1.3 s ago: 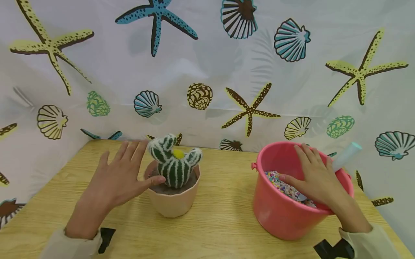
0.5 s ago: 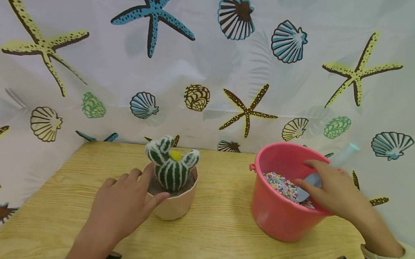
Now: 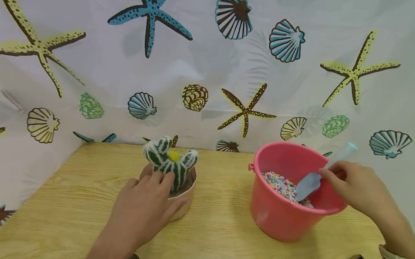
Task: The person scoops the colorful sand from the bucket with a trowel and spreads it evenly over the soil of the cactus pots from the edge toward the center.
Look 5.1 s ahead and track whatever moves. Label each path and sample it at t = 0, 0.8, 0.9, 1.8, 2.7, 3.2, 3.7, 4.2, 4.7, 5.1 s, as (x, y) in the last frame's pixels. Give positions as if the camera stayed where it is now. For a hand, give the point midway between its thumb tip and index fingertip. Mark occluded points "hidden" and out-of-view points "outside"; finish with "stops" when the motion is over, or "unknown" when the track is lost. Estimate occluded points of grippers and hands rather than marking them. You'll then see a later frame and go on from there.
light blue trowel: (320, 175) (321, 175) (320, 173) (317, 171) (313, 170) (314, 172) (312, 170) (314, 169) (311, 170) (307, 171)
left hand: (171, 186) (196, 179) (198, 178) (224, 163) (247, 165) (252, 166) (254, 167) (258, 165) stops
right hand: (298, 170) (315, 155) (313, 154) (310, 143) (297, 144) (298, 146) (296, 144) (301, 141) (302, 141) (296, 142)

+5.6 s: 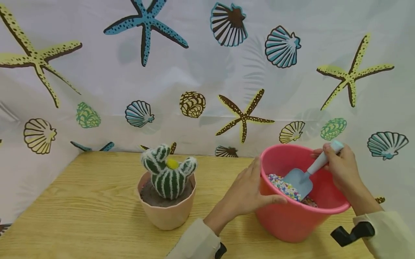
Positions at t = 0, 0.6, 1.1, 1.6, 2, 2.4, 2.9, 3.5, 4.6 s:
light blue trowel: (308, 173) (305, 175) (299, 177) (298, 178) (302, 176) (306, 170) (308, 166) (310, 164) (305, 161)
right hand: (298, 144) (295, 143) (296, 145) (294, 148) (300, 148) (307, 145) (312, 143) (316, 144) (316, 146)

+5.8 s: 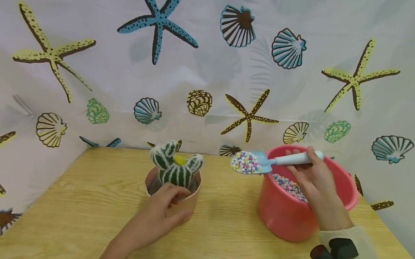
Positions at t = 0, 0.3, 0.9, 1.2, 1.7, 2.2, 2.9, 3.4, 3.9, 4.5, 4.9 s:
light blue trowel: (273, 161) (265, 161) (253, 162) (248, 163) (240, 163) (233, 165) (226, 169) (223, 171) (220, 171) stops
knitted cactus in a peach pot: (174, 188) (174, 188) (174, 188) (174, 192) (171, 195) stops
left hand: (183, 194) (168, 188) (154, 174) (156, 175) (158, 181) (157, 182) (153, 184) stops
right hand: (289, 143) (281, 142) (267, 144) (262, 144) (255, 144) (248, 145) (240, 147) (235, 148) (231, 147) (229, 144) (229, 143)

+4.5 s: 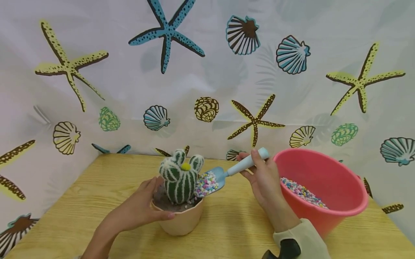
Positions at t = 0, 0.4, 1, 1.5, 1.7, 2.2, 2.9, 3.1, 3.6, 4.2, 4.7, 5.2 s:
light blue trowel: (227, 173) (228, 172) (229, 171) (230, 169) (230, 169) (224, 171) (221, 173) (224, 171) (239, 167) (262, 165) (276, 163) (295, 161)
left hand: (163, 188) (163, 188) (163, 188) (163, 188) (163, 187) (164, 188) (164, 187) (164, 187) (163, 187) (157, 189) (157, 198) (169, 208)
right hand: (237, 148) (237, 147) (238, 145) (238, 144) (238, 142) (229, 145) (226, 146) (229, 145) (245, 141) (272, 138) (286, 136) (307, 135)

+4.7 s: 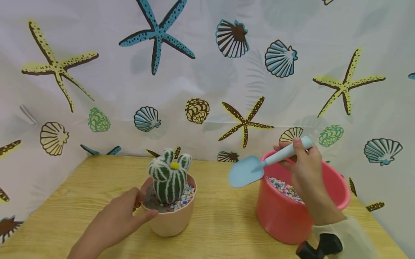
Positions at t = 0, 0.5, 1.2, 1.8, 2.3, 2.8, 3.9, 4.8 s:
light blue trowel: (264, 163) (282, 161) (306, 160) (313, 166) (314, 171) (311, 174) (304, 175) (297, 174)
left hand: (146, 199) (158, 208) (187, 207) (219, 190) (234, 175) (245, 171) (259, 171) (257, 170)
right hand: (273, 136) (293, 136) (318, 137) (315, 139) (303, 141) (292, 144) (292, 147) (286, 146)

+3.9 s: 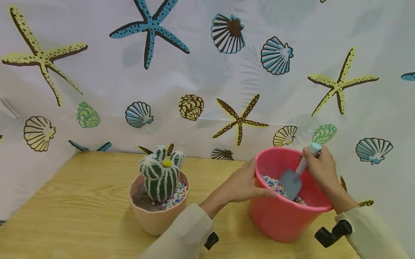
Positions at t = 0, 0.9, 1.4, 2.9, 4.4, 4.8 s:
light blue trowel: (298, 174) (291, 173) (289, 172) (298, 163) (294, 165) (286, 164)
left hand: (253, 169) (251, 168) (254, 169) (251, 168) (244, 177) (235, 179)
right hand: (287, 146) (280, 144) (292, 145) (307, 146) (304, 145) (297, 145)

